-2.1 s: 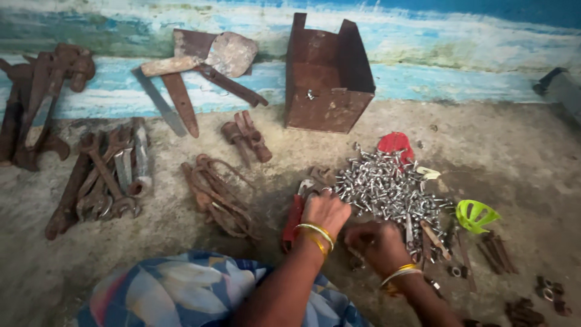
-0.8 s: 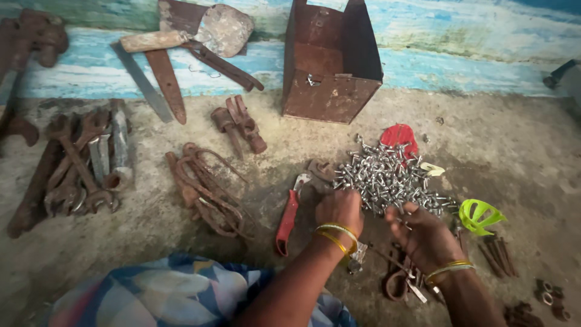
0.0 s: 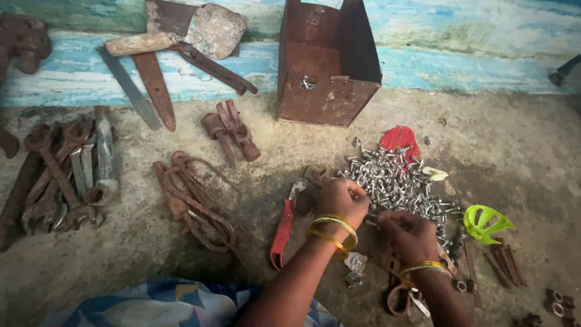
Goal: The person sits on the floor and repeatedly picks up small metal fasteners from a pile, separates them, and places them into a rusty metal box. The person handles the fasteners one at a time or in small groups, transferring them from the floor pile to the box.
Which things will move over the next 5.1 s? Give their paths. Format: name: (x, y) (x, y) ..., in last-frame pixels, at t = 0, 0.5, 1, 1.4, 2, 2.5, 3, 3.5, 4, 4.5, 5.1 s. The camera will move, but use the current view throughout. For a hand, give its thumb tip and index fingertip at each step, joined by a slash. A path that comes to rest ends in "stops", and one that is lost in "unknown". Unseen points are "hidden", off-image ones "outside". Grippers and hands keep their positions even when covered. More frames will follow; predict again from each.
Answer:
handful of silver screws: (404, 225) (416, 218) (410, 238) (400, 235) (381, 229) (372, 133) (310, 77) (303, 81) stops
handful of silver screws: hidden hidden hidden hidden hidden hidden hidden hidden hidden (403, 215) (385, 223)
left hand: (364, 195)/(364, 197) (346, 218)/(347, 212) (347, 216)/(348, 211) (365, 193)/(367, 207) (381, 160)/(399, 178) (333, 219)/(319, 193) (332, 211)/(322, 198) (339, 189)/(335, 190) (343, 196)/(335, 199) (311, 209)/(313, 205) (346, 197)/(338, 202)
right hand: (383, 220)/(382, 218) (430, 205)/(420, 207) (391, 244)/(396, 239) (399, 233)/(394, 236) (391, 214)/(376, 211) (365, 134)/(357, 135) (315, 77)/(306, 77) (378, 90)/(371, 96) (365, 224)/(362, 212) (403, 201)/(393, 192) (370, 226)/(376, 215)

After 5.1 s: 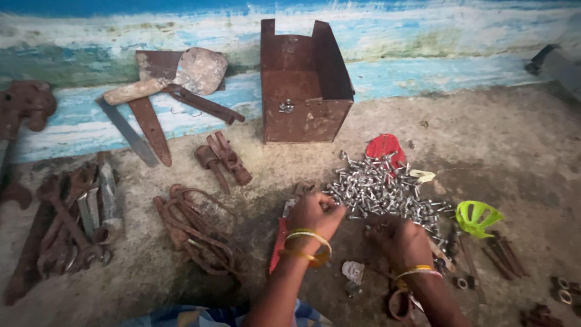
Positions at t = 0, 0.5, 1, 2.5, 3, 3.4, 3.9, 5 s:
handful of silver screws: (383, 230) (394, 224) (400, 224) (378, 188) (305, 101) (302, 108) hidden hidden
left hand: (341, 209)/(335, 214) (360, 208)/(358, 204) (345, 218)/(346, 220) (316, 170)/(333, 174) (314, 172)/(320, 179) (328, 174)/(329, 180) (344, 178)/(347, 181) (369, 232)/(372, 223)
right hand: (368, 234)/(374, 222) (393, 207)/(385, 207) (389, 231)/(385, 219) (367, 168)/(359, 173) (305, 100)/(305, 101) (292, 99)/(292, 102) (396, 188)/(391, 190) (427, 213)/(421, 209)

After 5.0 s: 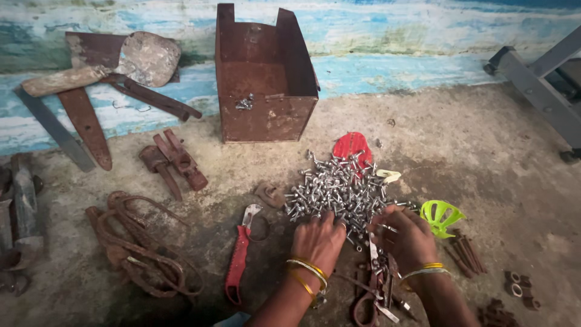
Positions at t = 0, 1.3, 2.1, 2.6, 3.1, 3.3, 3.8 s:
handful of silver screws: (386, 228) (363, 231) (378, 227) (376, 224) (369, 237) (372, 236) (372, 228)
left hand: (334, 236)/(337, 227) (341, 225)/(342, 221) (337, 223)/(336, 214) (341, 207)/(336, 211) (319, 187)/(325, 196) (335, 200)/(334, 203) (322, 220)/(327, 217)
right hand: (390, 215)/(385, 212) (364, 236)/(358, 222) (360, 223)/(360, 219) (366, 221)/(364, 215) (359, 240)/(365, 235) (358, 238)/(360, 234) (376, 215)/(365, 210)

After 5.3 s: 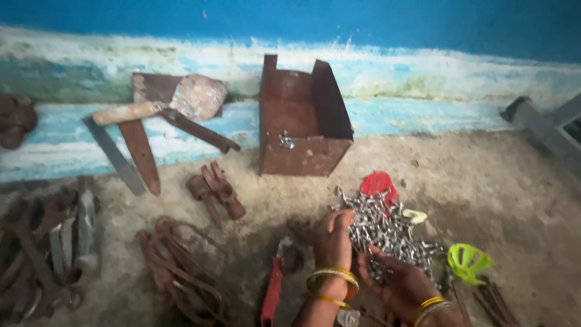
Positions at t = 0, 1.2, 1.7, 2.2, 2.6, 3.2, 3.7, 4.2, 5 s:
handful of silver screws: (377, 268) (282, 148) hidden hidden hidden hidden hidden hidden hidden
handful of silver screws: hidden hidden hidden hidden (391, 258) (382, 274) (407, 266) (378, 264) (417, 265)
left hand: (344, 215)/(351, 212) (322, 224)/(323, 223) (346, 268)/(352, 250) (357, 278)/(357, 277) (359, 253)/(356, 247) (354, 253)/(353, 237) (357, 264)/(360, 259) (360, 252)/(357, 251) (392, 313)/(387, 301)
right hand: (382, 255)/(370, 249) (344, 173)/(337, 172) (368, 280)/(364, 273) (370, 275)/(372, 266) (388, 257)/(385, 249) (371, 275)/(373, 268) (389, 261)/(387, 251) (370, 270)/(373, 255) (430, 257)/(429, 261)

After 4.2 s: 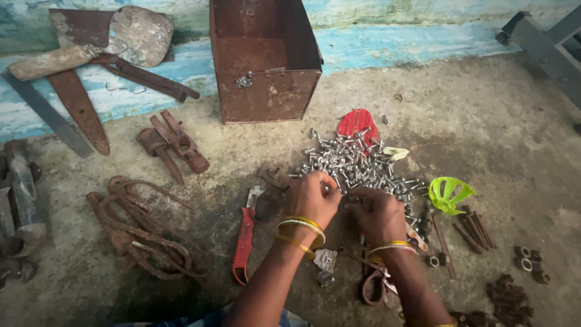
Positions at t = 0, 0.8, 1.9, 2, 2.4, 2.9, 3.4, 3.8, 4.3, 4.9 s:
handful of silver screws: (359, 200) (398, 197) (391, 203) (396, 200) (385, 207) (388, 202) (373, 202) (352, 195) (341, 104) (251, 76)
left hand: (338, 189)/(335, 189) (373, 246)/(368, 235) (346, 205)/(341, 204) (350, 198)/(342, 196) (338, 177)/(346, 190) (351, 215)/(353, 217) (363, 176)/(365, 175) (338, 152)/(349, 143) (306, 167)/(308, 166) (294, 156)/(305, 165)
right hand: (350, 207)/(353, 192) (412, 188)/(410, 191) (386, 200)/(380, 198) (404, 187)/(396, 187) (368, 207)/(371, 198) (394, 189)/(391, 188) (380, 179)/(360, 180) (356, 179)/(340, 173) (332, 87)/(322, 86) (245, 73)/(240, 76)

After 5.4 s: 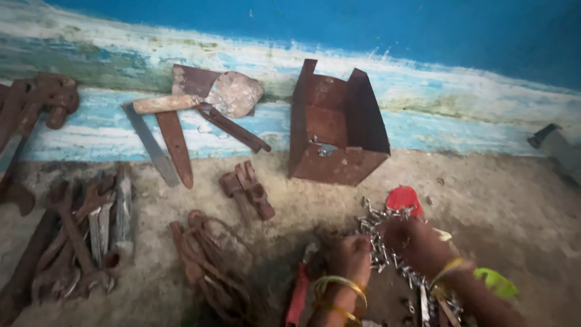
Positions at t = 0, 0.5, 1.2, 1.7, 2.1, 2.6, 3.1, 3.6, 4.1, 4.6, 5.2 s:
handful of silver screws: hidden hidden (394, 276) (398, 277) (390, 281) (395, 276) (390, 276) (396, 276) (394, 271) (401, 264) (389, 208)
left hand: (365, 239)/(367, 243) (355, 271)/(356, 266) (347, 269)/(351, 261) (357, 259)/(356, 249) (356, 235)/(360, 248) (354, 266)/(354, 264) (354, 230)/(361, 237) (357, 275)/(358, 266) (350, 266)/(353, 261) (399, 259)/(396, 254) (345, 247)/(344, 246)
right hand: (392, 243)/(382, 228) (397, 277)/(397, 270) (395, 272)/(389, 269) (384, 283)/(388, 274) (386, 281)/(382, 280) (389, 276)/(386, 269) (395, 269)/(385, 266) (378, 278)/(375, 263) (380, 271)/(376, 265) (409, 254)/(393, 253) (393, 207)/(379, 199)

